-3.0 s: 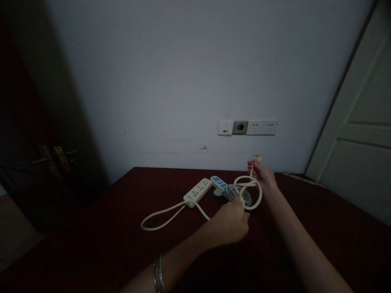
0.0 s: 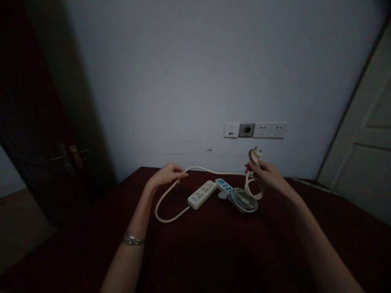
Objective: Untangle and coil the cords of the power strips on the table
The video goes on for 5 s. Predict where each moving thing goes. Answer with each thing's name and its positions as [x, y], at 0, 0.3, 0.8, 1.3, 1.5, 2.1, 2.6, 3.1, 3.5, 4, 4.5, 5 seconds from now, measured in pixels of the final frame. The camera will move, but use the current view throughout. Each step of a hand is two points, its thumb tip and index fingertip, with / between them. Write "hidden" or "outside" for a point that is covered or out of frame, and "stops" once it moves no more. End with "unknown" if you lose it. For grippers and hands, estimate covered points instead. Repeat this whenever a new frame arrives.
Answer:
left hand: [189, 175]/[183, 181] [189, 170]/[189, 176] [193, 172]/[190, 179] [198, 169]/[198, 174] [201, 170]/[201, 176] [202, 165]/[203, 170] [213, 172]/[216, 176] [229, 192]/[227, 184] [211, 174]/[210, 165] [205, 172]/[206, 172] [207, 175]/[211, 174] [205, 174]/[210, 173]
right hand: [246, 164]/[246, 169] [242, 171]/[243, 175] [225, 182]/[222, 184] [226, 171]/[223, 170] [220, 178]/[216, 177] [217, 181]/[217, 170] [219, 175]/[219, 167] [222, 171]/[219, 169] [226, 176]/[221, 172] [224, 171]/[225, 166] [225, 175]/[221, 171] [219, 185]/[216, 181]

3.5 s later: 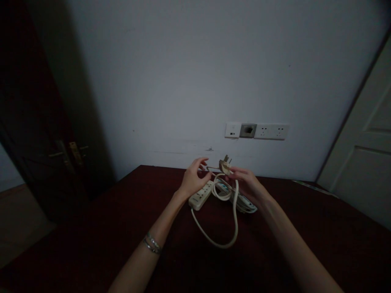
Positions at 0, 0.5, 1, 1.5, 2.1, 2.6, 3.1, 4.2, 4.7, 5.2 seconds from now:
white power strip with cream cord and plug: [201, 196] [201, 195] [202, 196] [203, 198] [203, 198] [206, 203] [206, 193] [207, 207] [201, 205] [201, 202]
left hand: [213, 174]/[211, 165] [206, 172]/[207, 172] [208, 175]/[213, 174] [207, 174]/[211, 173] [213, 179]/[216, 178] [220, 185]/[217, 191] [233, 188]/[237, 195] [220, 190]/[221, 192] [216, 202]/[212, 213] [220, 233]/[215, 248]
right hand: [228, 177]/[224, 172] [225, 171]/[227, 167] [226, 175]/[223, 171] [221, 185]/[217, 182] [216, 192]/[219, 186] [222, 180]/[225, 182] [246, 166]/[247, 174] [242, 168]/[239, 173] [230, 165]/[229, 171] [249, 168]/[246, 169]

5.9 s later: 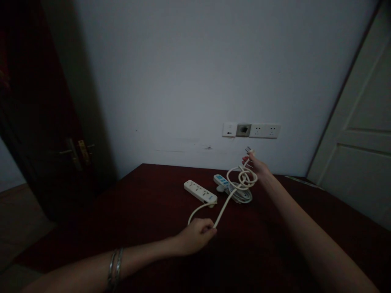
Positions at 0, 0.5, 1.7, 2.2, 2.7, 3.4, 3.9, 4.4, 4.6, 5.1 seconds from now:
white power strip with cream cord and plug: [200, 193] [201, 192] [203, 194] [202, 193] [199, 188] [190, 175] [200, 204] [190, 184] [188, 179] [204, 221]
left hand: [216, 231]/[213, 238] [213, 242]/[211, 242] [189, 199]/[199, 190] [197, 198]/[206, 187] [193, 191]/[198, 184] [177, 187]/[189, 172] [193, 213]/[194, 193] [193, 189]/[183, 179] [189, 180]/[180, 176] [191, 227]/[194, 204]
right hand: [248, 155]/[245, 159] [239, 176]/[239, 173] [241, 213]/[244, 217] [242, 212]/[248, 224] [236, 240]/[225, 228] [213, 197]/[214, 204] [219, 182]/[221, 188] [220, 204]/[217, 207] [217, 218]/[217, 226] [214, 206]/[222, 209]

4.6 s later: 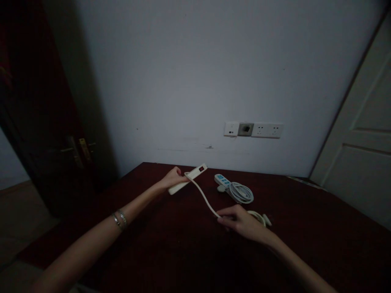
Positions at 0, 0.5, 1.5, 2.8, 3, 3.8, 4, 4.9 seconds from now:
white power strip with cream cord and plug: [188, 178] [204, 221] [204, 191] [205, 197] [211, 215] [214, 222] [213, 222] [213, 217]
left hand: [190, 179]/[181, 175] [191, 227]/[195, 203] [208, 202]/[200, 174] [210, 214]/[212, 184] [204, 236]/[219, 202] [198, 236]/[216, 211] [196, 234]/[215, 209] [200, 218]/[212, 201]
right hand: [218, 219]/[217, 226] [215, 206]/[223, 209] [213, 209]/[206, 197] [226, 209]/[222, 200] [229, 200]/[222, 194] [227, 199]/[222, 189] [227, 199]/[222, 189] [225, 201]/[219, 192]

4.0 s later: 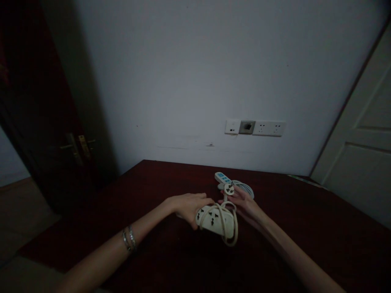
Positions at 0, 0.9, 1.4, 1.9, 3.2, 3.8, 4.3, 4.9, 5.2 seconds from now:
white power strip with cream cord and plug: [213, 220] [213, 215] [211, 210] [215, 191] [213, 212] [212, 211] [214, 210] stops
left hand: [196, 232]/[215, 208] [200, 216]/[212, 199] [201, 208]/[213, 196] [205, 202]/[209, 189] [200, 211]/[215, 203] [202, 214]/[212, 205] [203, 213]/[215, 203] [200, 207]/[215, 200] [201, 204]/[216, 199]
right hand: [228, 198]/[223, 188] [225, 199]/[220, 190] [228, 198]/[229, 193] [237, 182]/[240, 178] [224, 194]/[219, 188] [215, 188]/[210, 191] [222, 196]/[216, 188] [222, 198]/[224, 203] [222, 196]/[224, 202]

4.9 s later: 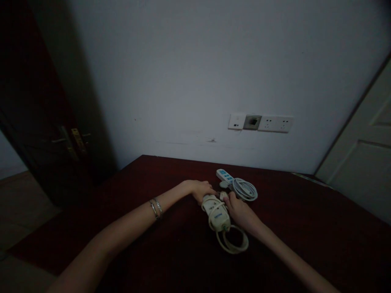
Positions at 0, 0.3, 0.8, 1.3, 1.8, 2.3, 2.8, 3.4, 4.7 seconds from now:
white power strip with cream cord and plug: [216, 212] [217, 210] [219, 205] [219, 203] [221, 203] [219, 204] [219, 206] [218, 207] [214, 203]
left hand: [201, 206]/[217, 199] [202, 203]/[218, 197] [209, 191]/[211, 192] [214, 193]/[213, 194] [215, 193]/[215, 194] [216, 189]/[215, 192] [216, 193]/[216, 194] [216, 213]/[210, 205] [215, 189]/[211, 194]
right hand: [224, 197]/[226, 202] [225, 195]/[226, 201] [232, 194]/[231, 200] [234, 194]/[232, 198] [236, 195]/[234, 194] [231, 193]/[228, 195] [231, 197]/[228, 200] [230, 193]/[230, 199] [227, 200]/[226, 198]

